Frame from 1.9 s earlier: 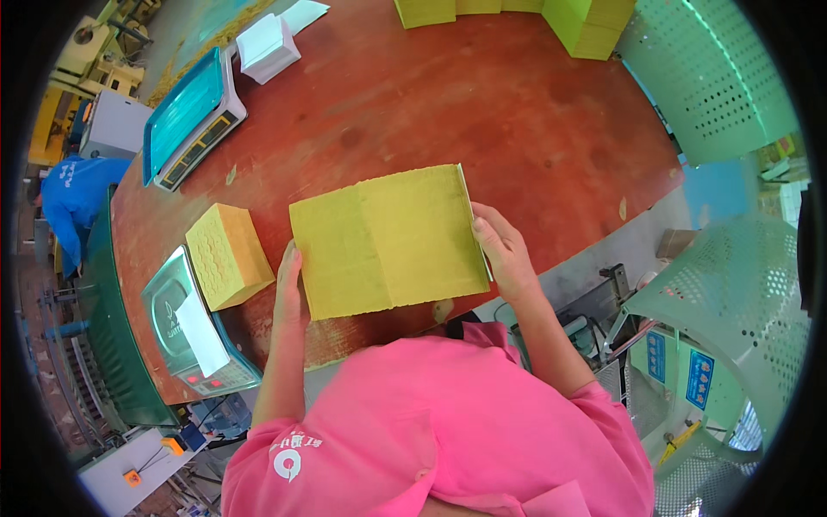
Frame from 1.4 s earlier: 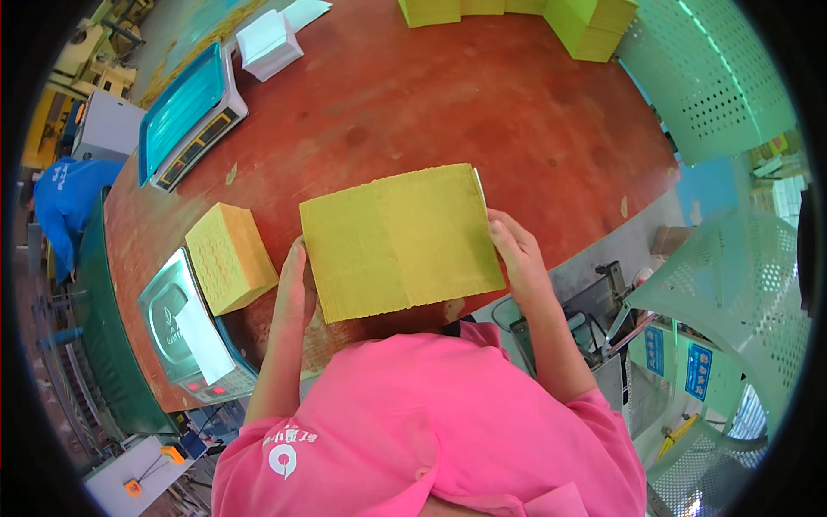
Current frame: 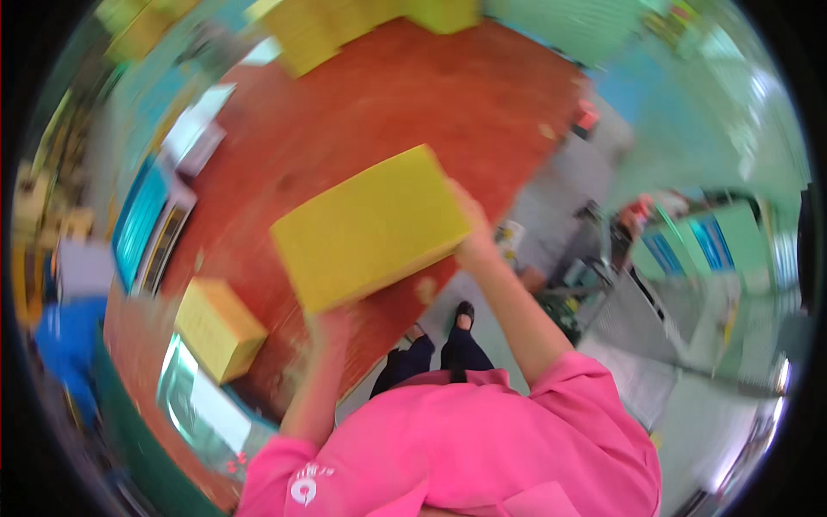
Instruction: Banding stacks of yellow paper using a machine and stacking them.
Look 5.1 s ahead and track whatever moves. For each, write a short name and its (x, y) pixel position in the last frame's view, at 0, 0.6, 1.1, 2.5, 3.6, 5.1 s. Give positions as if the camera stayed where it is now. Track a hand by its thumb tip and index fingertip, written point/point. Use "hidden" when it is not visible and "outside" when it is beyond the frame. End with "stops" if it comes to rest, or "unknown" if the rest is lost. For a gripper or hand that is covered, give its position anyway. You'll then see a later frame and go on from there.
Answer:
stack of yellow paper: (371, 230) (628, 330) (651, 338) (686, 348) (669, 345) (674, 319)
left hand: (312, 284)/(320, 267) (578, 331)/(578, 312) (626, 330)/(627, 318) (662, 332)/(657, 319) (663, 313)/(656, 314) (670, 298)/(664, 291)
right hand: (440, 195)/(424, 180) (665, 345)/(664, 335) (671, 358)/(669, 355) (688, 338)/(702, 319) (680, 369)/(682, 361) (690, 335)/(688, 320)

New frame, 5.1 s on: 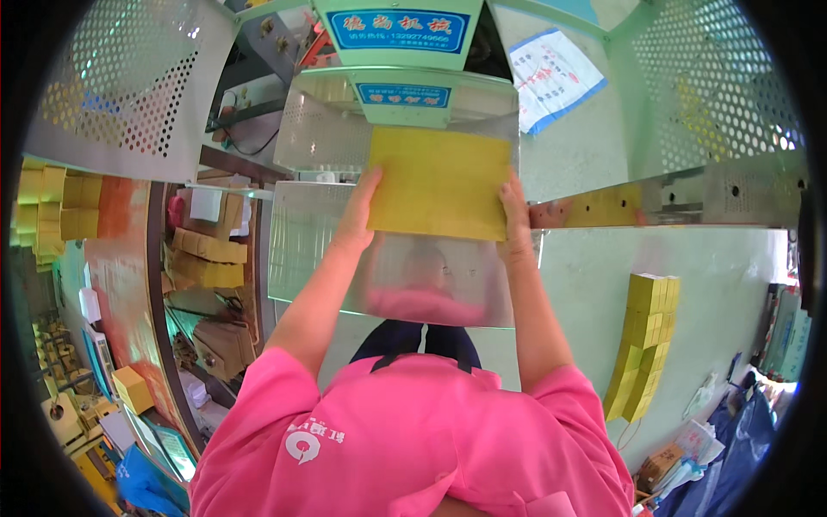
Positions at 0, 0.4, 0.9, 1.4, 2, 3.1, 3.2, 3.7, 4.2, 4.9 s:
stack of yellow paper: (438, 184) (444, 182) (442, 183) (445, 180) (446, 180) (396, 223) (399, 224) (398, 226) (396, 228) (414, 231)
left hand: (375, 170)/(389, 160) (382, 181)/(383, 156) (383, 182)/(390, 160) (394, 177)/(396, 163) (404, 172)/(412, 163) (331, 221)/(327, 214) (334, 223)/(330, 218) (332, 223)/(327, 218) (334, 211)/(337, 204) (359, 210)/(370, 211)
right hand: (504, 185)/(499, 161) (508, 185)/(501, 163) (502, 186)/(497, 163) (508, 180)/(496, 168) (503, 186)/(492, 173) (464, 221)/(461, 218) (462, 221)/(461, 223) (462, 227)/(462, 231) (458, 232)/(458, 232) (473, 238)/(466, 233)

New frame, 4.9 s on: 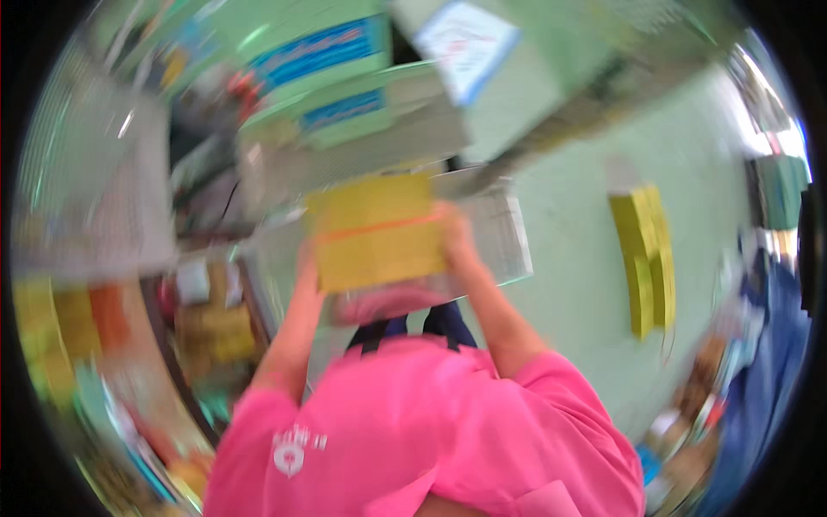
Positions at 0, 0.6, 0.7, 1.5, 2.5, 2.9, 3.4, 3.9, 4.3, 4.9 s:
stack of yellow paper: (377, 233) (543, 323) (552, 326) (644, 301) (629, 261) (619, 257) (624, 261) (632, 256) stops
left hand: (321, 236)/(331, 233) (554, 288)/(553, 289) (566, 292)/(563, 292) (669, 267)/(662, 270) (644, 237)/(636, 244) (624, 246)/(615, 249) (628, 248)/(624, 247) (634, 245)/(639, 238) (636, 253)/(642, 250) (636, 248)/(640, 239)
right hand: (431, 213)/(422, 213) (582, 339)/(572, 328) (590, 345)/(580, 334) (655, 324)/(651, 317) (639, 275)/(635, 273) (630, 278)/(622, 278) (633, 274)/(628, 277) (638, 265)/(643, 261) (642, 267)/(646, 267) (638, 260)/(639, 265)

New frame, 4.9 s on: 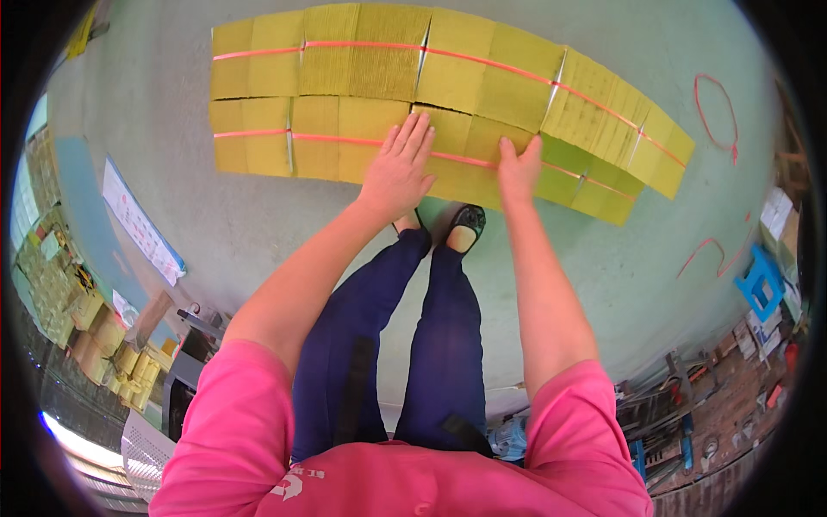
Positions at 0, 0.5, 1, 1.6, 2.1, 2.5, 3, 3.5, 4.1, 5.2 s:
left hand: (431, 172)/(427, 126) (349, 342)/(346, 325) (458, 428)/(464, 414) (486, 449)/(494, 443) (422, 456)/(427, 449) (396, 465)/(398, 459) (356, 505)/(359, 506) (360, 498)/(368, 501) (362, 501)/(363, 501) (358, 503)/(360, 503)
right hand: (502, 139)/(528, 131) (469, 332)/(473, 300) (499, 371)/(497, 355) (393, 396)/(388, 383) (334, 409)/(336, 403) (320, 440)/(322, 436) (338, 476)/(341, 474) (351, 497)/(354, 496) (355, 500)/(357, 500) (356, 503)/(357, 503)

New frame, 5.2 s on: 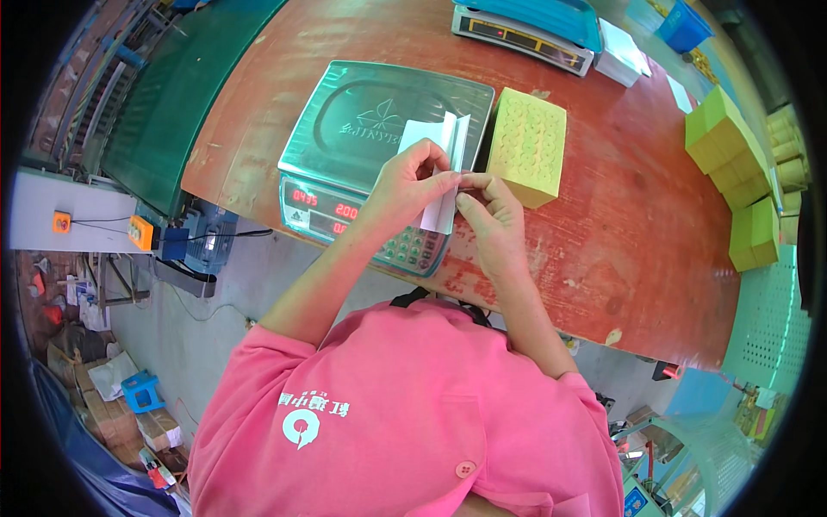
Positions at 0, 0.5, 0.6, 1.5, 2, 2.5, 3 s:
white paper sheet: (434, 168) (437, 168) (438, 168) (438, 168) (499, 242) (751, 248) (774, 217)
white paper sheet: (454, 172) (455, 171) (458, 171) (461, 168) (594, 206) (701, 283) (716, 287)
left hand: (454, 179)/(446, 174) (455, 179)/(444, 173) (453, 178)/(444, 173) (438, 174)/(440, 170) (476, 231)/(496, 201) (757, 218)/(757, 215) (770, 199)/(770, 196)
right hand: (461, 195)/(461, 182) (460, 196)/(461, 182) (463, 197)/(465, 179) (458, 180)/(464, 189) (621, 232)/(625, 228) (709, 298)/(710, 298) (720, 302)/(720, 304)

